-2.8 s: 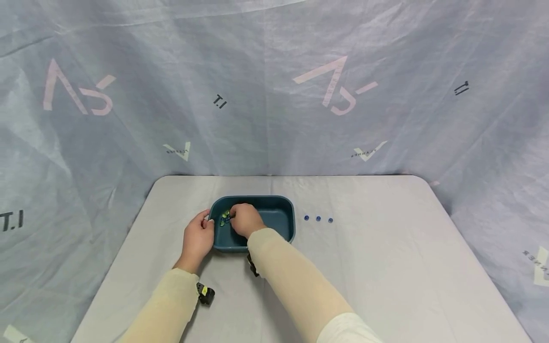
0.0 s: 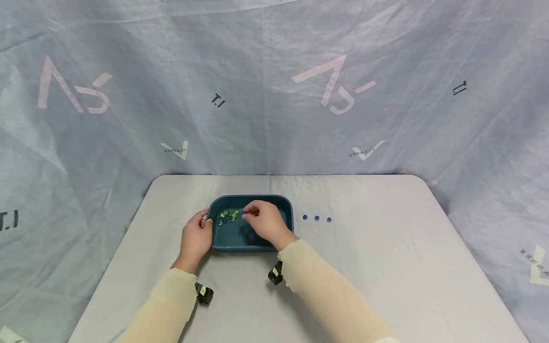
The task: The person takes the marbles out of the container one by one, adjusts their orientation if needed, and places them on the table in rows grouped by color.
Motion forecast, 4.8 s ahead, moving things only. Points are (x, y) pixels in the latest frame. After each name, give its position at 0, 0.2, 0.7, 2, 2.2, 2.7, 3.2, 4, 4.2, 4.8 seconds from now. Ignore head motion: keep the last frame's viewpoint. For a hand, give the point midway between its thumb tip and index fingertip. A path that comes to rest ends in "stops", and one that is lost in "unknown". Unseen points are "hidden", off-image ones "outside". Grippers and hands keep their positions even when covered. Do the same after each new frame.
blue glass marble: (244, 213) (251, 215) (266, 215) (331, 216) (338, 216) (341, 216) (339, 220) stops
right hand: (243, 215) (250, 217) (267, 217) (331, 215) (340, 215) (344, 218) stops

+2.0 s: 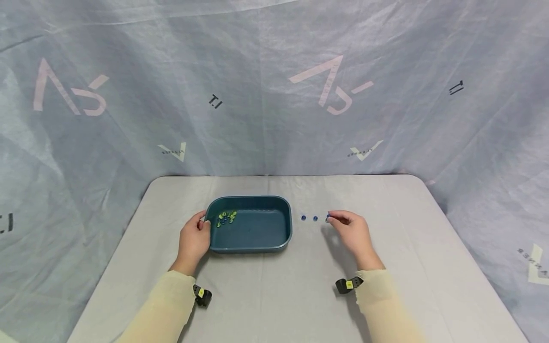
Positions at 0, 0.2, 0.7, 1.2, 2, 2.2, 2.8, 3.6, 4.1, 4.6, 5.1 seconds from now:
right hand: (330, 216) (338, 216) (342, 218) (338, 222) (338, 221) (339, 221) (339, 221) (340, 219) (324, 210) (293, 205) (265, 207)

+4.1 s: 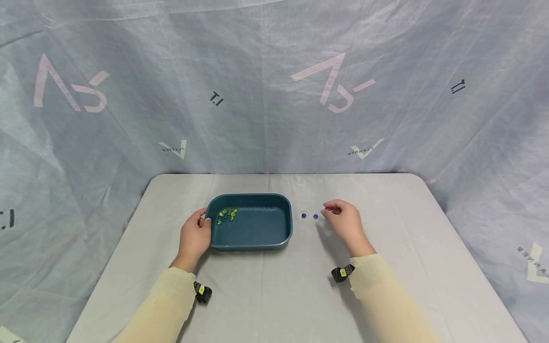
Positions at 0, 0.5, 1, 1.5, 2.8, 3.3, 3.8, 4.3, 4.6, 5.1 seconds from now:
right hand: (325, 209) (294, 203) (266, 205) (243, 207) (223, 218) stops

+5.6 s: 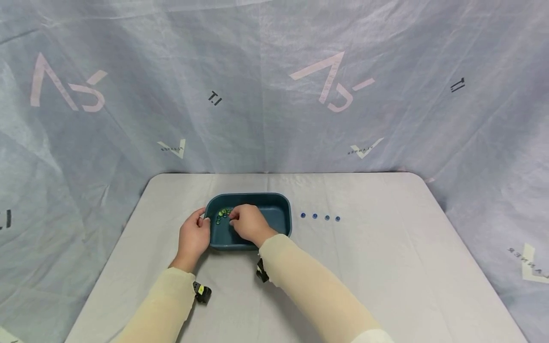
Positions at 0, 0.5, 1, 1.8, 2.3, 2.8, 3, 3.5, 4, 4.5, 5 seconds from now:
blue glass marble: (231, 219) (247, 216) (267, 215) (310, 218) (337, 217) (349, 214) (349, 215) (347, 218) stops
right hand: (230, 220) (246, 218) (267, 216) (313, 220) (339, 217) (351, 215) (351, 215) (349, 217) stops

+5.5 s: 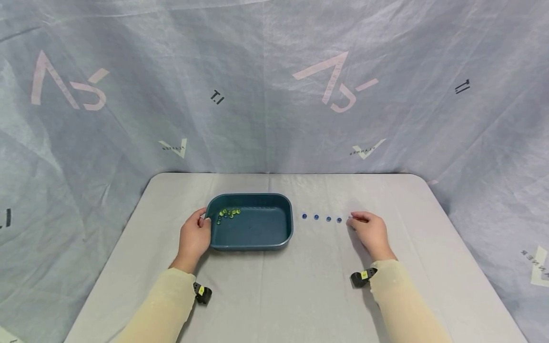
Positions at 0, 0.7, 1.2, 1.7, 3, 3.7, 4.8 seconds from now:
right hand: (351, 217) (313, 208) (279, 206) (245, 210) (223, 215) (224, 216) (226, 210)

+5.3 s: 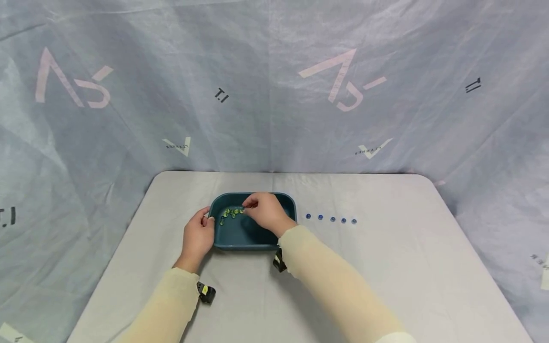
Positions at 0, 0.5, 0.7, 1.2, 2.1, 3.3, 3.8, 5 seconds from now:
blue glass marble: (244, 208) (268, 207) (283, 207) (327, 205) (364, 210) (364, 220) stops
right hand: (243, 210) (269, 208) (284, 209) (328, 206) (365, 210) (365, 221) stops

